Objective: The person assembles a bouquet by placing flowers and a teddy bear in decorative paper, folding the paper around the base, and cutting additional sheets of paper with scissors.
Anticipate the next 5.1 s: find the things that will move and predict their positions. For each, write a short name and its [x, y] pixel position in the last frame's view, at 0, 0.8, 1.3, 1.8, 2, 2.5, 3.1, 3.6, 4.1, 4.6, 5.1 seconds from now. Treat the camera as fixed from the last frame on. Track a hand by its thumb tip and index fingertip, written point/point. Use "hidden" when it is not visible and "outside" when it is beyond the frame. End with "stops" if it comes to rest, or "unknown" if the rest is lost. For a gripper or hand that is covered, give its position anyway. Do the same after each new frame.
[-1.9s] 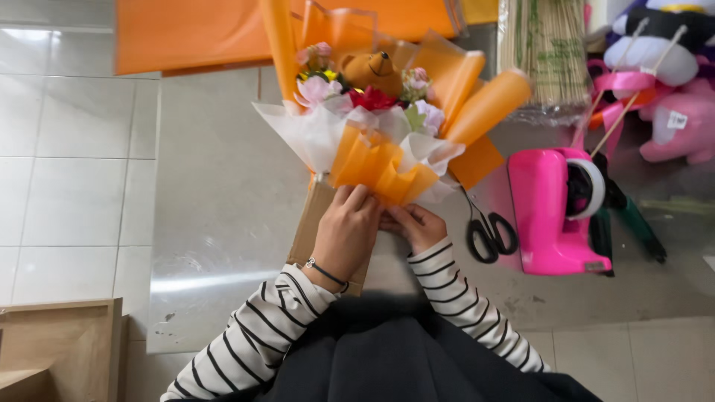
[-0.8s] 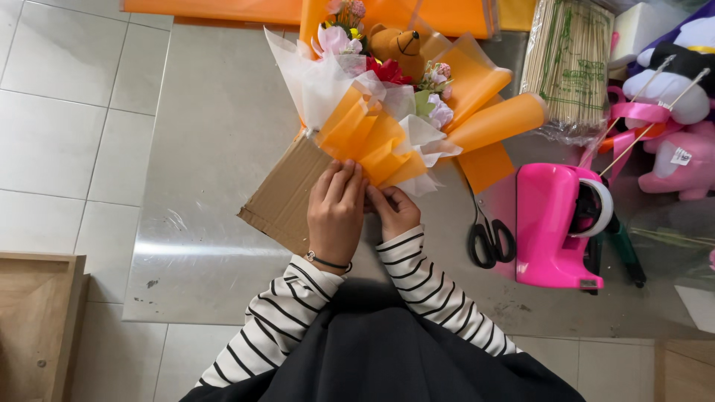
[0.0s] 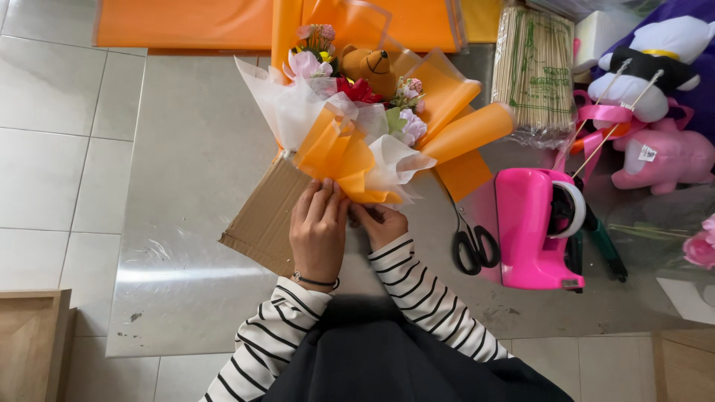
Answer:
right hand: [350, 211]/[355, 214] [355, 210]/[360, 213] [360, 218]/[367, 204] [378, 189]/[391, 185] [393, 164]/[397, 156] [395, 191]/[413, 181] [385, 195]/[392, 164] [498, 205]/[506, 193] [566, 272]/[571, 277] [583, 294]/[577, 300] [525, 306]/[514, 308]

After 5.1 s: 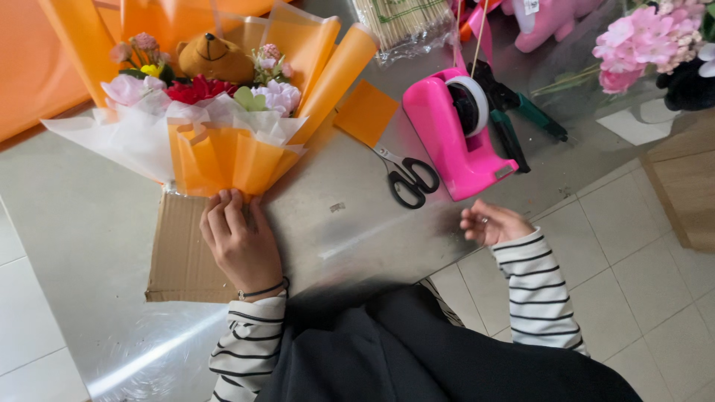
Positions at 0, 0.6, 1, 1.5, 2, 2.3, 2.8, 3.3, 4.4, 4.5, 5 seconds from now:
teddy bear flower bouquet: [203, 114] [206, 119] [206, 125] [208, 128] [211, 128] [210, 128] [201, 124] [199, 120] [265, 144] stops
pleated orange paper fan: [223, 160] [229, 156] [229, 156] [226, 158] [229, 157] [229, 157] [222, 162] [218, 155] [310, 166] stops
left hand: [254, 204]/[237, 199] [253, 204]/[225, 197] [248, 205]/[238, 198] [246, 205]/[239, 199] [250, 207]/[240, 199] [253, 205]/[240, 198] [253, 204]/[241, 200] [246, 202]/[237, 199] [343, 220]/[334, 193] [345, 221]/[335, 193] [349, 224]/[334, 197]
right hand: [482, 209]/[474, 216] [258, 200]/[266, 203] [262, 199]/[269, 202] [270, 205]/[272, 204] [263, 205]/[275, 199] [267, 201]/[279, 185] [302, 160]/[308, 140] [256, 150]/[271, 140] [510, 162]/[513, 161] [505, 158]/[505, 159] [536, 185]/[529, 196]

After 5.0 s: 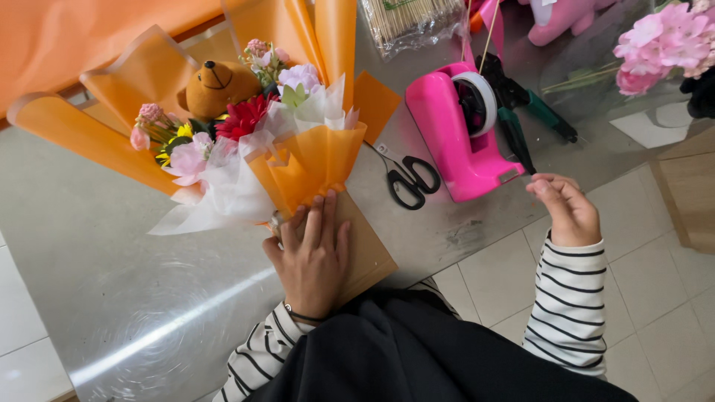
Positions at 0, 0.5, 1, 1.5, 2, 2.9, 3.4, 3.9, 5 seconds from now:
teddy bear flower bouquet: [257, 140] [259, 140] [265, 139] [269, 138] [270, 137] [273, 133] [263, 137] [258, 136] [261, 141]
small orange paper sheet: [375, 103] [375, 103] [375, 103] [375, 103] [375, 103] [375, 103] [378, 93] [401, 131] [407, 221]
left hand: [346, 226]/[331, 198] [346, 228]/[333, 200] [331, 235]/[330, 203] [330, 240]/[329, 200] [326, 241]/[326, 206] [320, 237]/[310, 220] [318, 239]/[311, 212] [325, 241]/[328, 234] [398, 237]/[382, 208]
right hand: [543, 189]/[536, 201] [450, 242]/[444, 248] [327, 198]/[323, 193] [335, 194]/[346, 170] [336, 192]/[363, 159] [353, 186]/[370, 178] [366, 143]/[373, 119] [420, 157]/[441, 157] [410, 249]/[398, 236]

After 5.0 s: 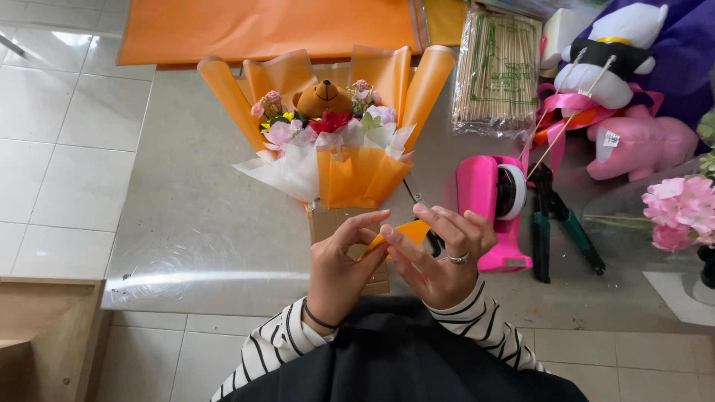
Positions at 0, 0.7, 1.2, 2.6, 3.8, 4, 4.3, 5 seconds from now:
small orange paper sheet: [402, 234] [353, 222] [311, 223] [330, 224] [330, 207] [322, 208] [313, 195] [308, 194]
left hand: [392, 250]/[389, 217] [361, 248]/[360, 207] [338, 253]/[339, 208] [335, 247]/[311, 248] [328, 230]/[317, 205] [320, 232]/[334, 224] [328, 230]/[325, 212] [335, 228]/[331, 216]
right hand: [395, 257]/[390, 241] [366, 242]/[362, 235] [344, 240]/[338, 241] [387, 237]/[403, 210] [380, 252]/[368, 245] [362, 248]/[359, 235] [349, 247]/[348, 234] [344, 237]/[343, 229]

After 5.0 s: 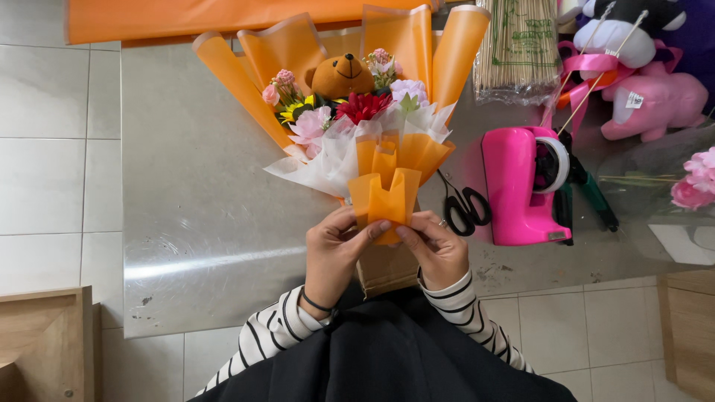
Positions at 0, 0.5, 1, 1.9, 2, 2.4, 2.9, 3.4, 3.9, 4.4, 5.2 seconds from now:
small orange paper sheet: [385, 204] [376, 207] [374, 208] [379, 210] [383, 209] [398, 217] [432, 251] [511, 274] [543, 302] [516, 306] [454, 292]
left hand: [394, 229]/[384, 214] [387, 226]/[379, 214] [390, 230]/[379, 218] [391, 240]/[378, 221] [394, 247]/[384, 229] [409, 254]/[399, 249] [438, 253]/[438, 245] [488, 258]/[498, 248] [529, 276]/[526, 278] [516, 267]/[509, 277] [439, 272]/[444, 263]
right hand: [399, 235]/[397, 226] [387, 254]/[424, 193] [387, 254]/[435, 189] [389, 257]/[423, 194] [393, 257]/[426, 192] [406, 265]/[437, 202] [544, 234]/[544, 233] [550, 245]/[546, 249] [494, 281]/[481, 286] [512, 262]/[505, 261] [454, 244]/[452, 232]

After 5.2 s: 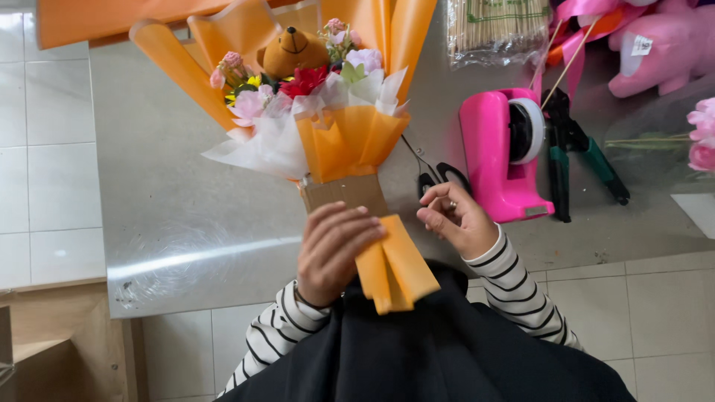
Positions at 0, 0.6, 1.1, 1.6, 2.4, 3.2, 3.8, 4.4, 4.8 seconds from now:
teddy bear flower bouquet: [311, 106] [310, 102] [312, 95] [309, 92] stops
small orange paper sheet: [394, 268] [301, 151] [299, 142] [294, 141] [289, 140] [295, 141] stops
pleated orange paper fan: [349, 141] [349, 141] [349, 141] [349, 141] [349, 141] [349, 141] [349, 141] [352, 119] [357, 120]
left hand: [376, 247]/[387, 238] [312, 186]/[283, 176] [307, 178]/[273, 152] stops
right hand: [424, 220]/[425, 207] [323, 213]/[307, 198] [319, 207]/[307, 184] [316, 206]/[301, 188] [558, 197]/[555, 204] [512, 249]/[505, 250] [324, 170]/[322, 122] [335, 164]/[360, 122] [328, 174]/[318, 168]

